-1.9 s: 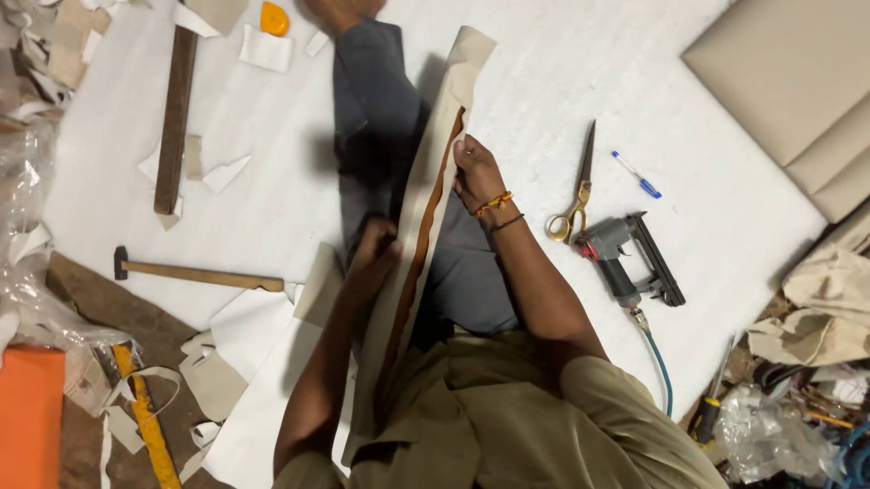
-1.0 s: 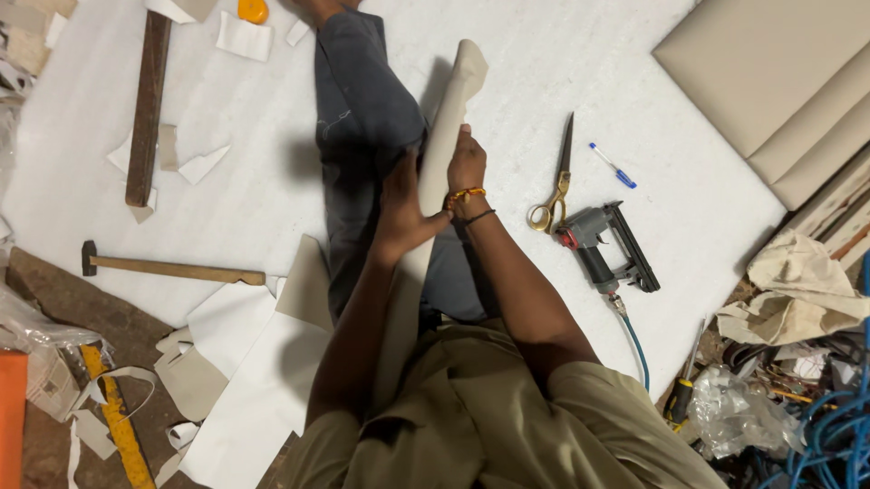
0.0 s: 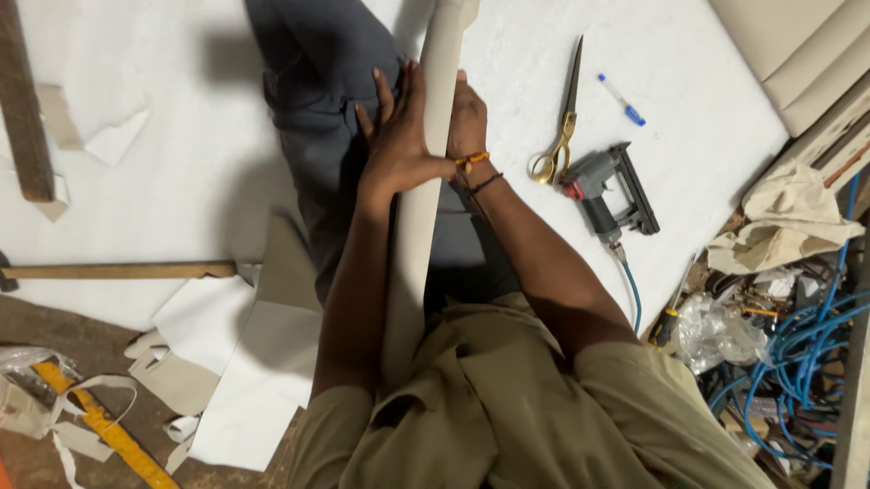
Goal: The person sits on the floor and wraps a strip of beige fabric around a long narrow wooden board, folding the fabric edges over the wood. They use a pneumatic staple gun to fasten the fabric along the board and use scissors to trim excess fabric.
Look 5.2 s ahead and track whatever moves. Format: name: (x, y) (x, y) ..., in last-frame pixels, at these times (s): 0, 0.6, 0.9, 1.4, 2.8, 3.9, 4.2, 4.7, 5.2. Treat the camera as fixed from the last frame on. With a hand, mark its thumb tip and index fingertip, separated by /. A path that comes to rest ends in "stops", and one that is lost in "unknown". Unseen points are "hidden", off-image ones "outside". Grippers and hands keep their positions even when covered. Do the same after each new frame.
long wooden board wrapped in beige fabric: (423, 183) (403, 182) (398, 188) (403, 198) (402, 198) (415, 204) (426, 193) (415, 191) (414, 182)
grey and red pneumatic staple gun: (608, 190) (608, 190) (608, 190) (608, 190) (489, 86) (605, 145) stops
left hand: (449, 175)/(412, 62) (431, 157)/(424, 66) (425, 156)/(420, 70) (424, 152)/(416, 77) (424, 155)/(419, 96) (436, 208)/(401, 128) (448, 212)/(411, 128) (442, 197)/(405, 105) (437, 192)/(398, 83)
right hand: (462, 72)/(429, 83) (434, 69)/(415, 86) (424, 66)/(412, 96) (496, 103)/(496, 117) (507, 122)/(497, 99) (472, 117)/(455, 119) (471, 96)/(437, 122) (452, 96)/(422, 118) (446, 99)/(416, 110)

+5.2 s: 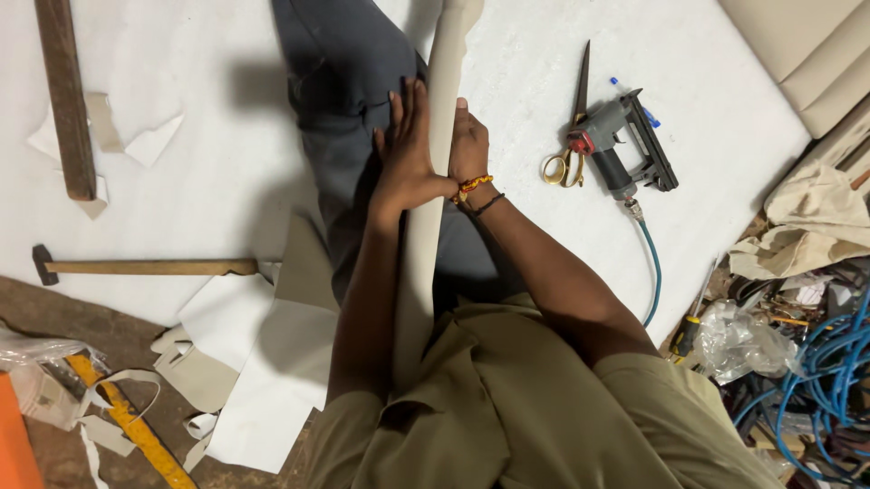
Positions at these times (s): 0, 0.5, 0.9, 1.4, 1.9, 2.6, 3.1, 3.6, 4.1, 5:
long wooden board wrapped in beige fabric: (431, 181) (417, 185) (412, 195) (427, 200) (431, 205) (432, 206) (420, 202) (419, 202) (435, 205) (438, 208)
grey and red pneumatic staple gun: (621, 144) (621, 144) (621, 144) (622, 135) (618, 124) (518, 104) (624, 186) (616, 192) stops
left hand: (454, 190)/(417, 83) (437, 176)/(445, 99) (434, 177)/(423, 106) (442, 176)/(436, 115) (445, 175)/(442, 115) (444, 177)/(440, 118) (427, 179)/(384, 109) (437, 200)/(408, 134) (449, 218)/(421, 150) (460, 228)/(425, 144)
right hand: (463, 99)/(433, 112) (444, 97)/(426, 121) (432, 98)/(424, 130) (596, 155)/(629, 149) (620, 152)/(624, 130) (536, 135)/(544, 118) (605, 204)/(616, 189) (463, 132)/(456, 131) (461, 126)/(453, 148) (470, 135)/(443, 154)

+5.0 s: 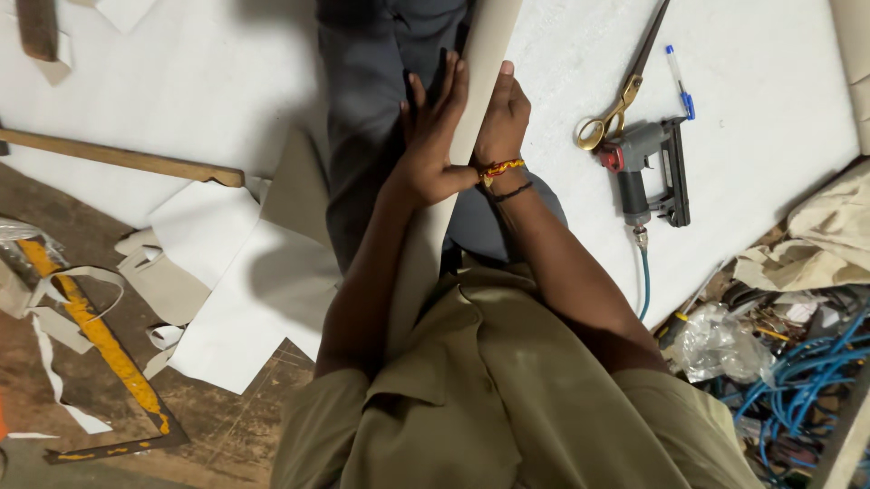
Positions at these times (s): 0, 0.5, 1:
left hand: (476, 174)/(457, 66) (471, 163)/(458, 29) (463, 148)/(477, 44)
right hand: (510, 67)/(472, 86) (506, 64)/(471, 77) (491, 61)/(465, 69)

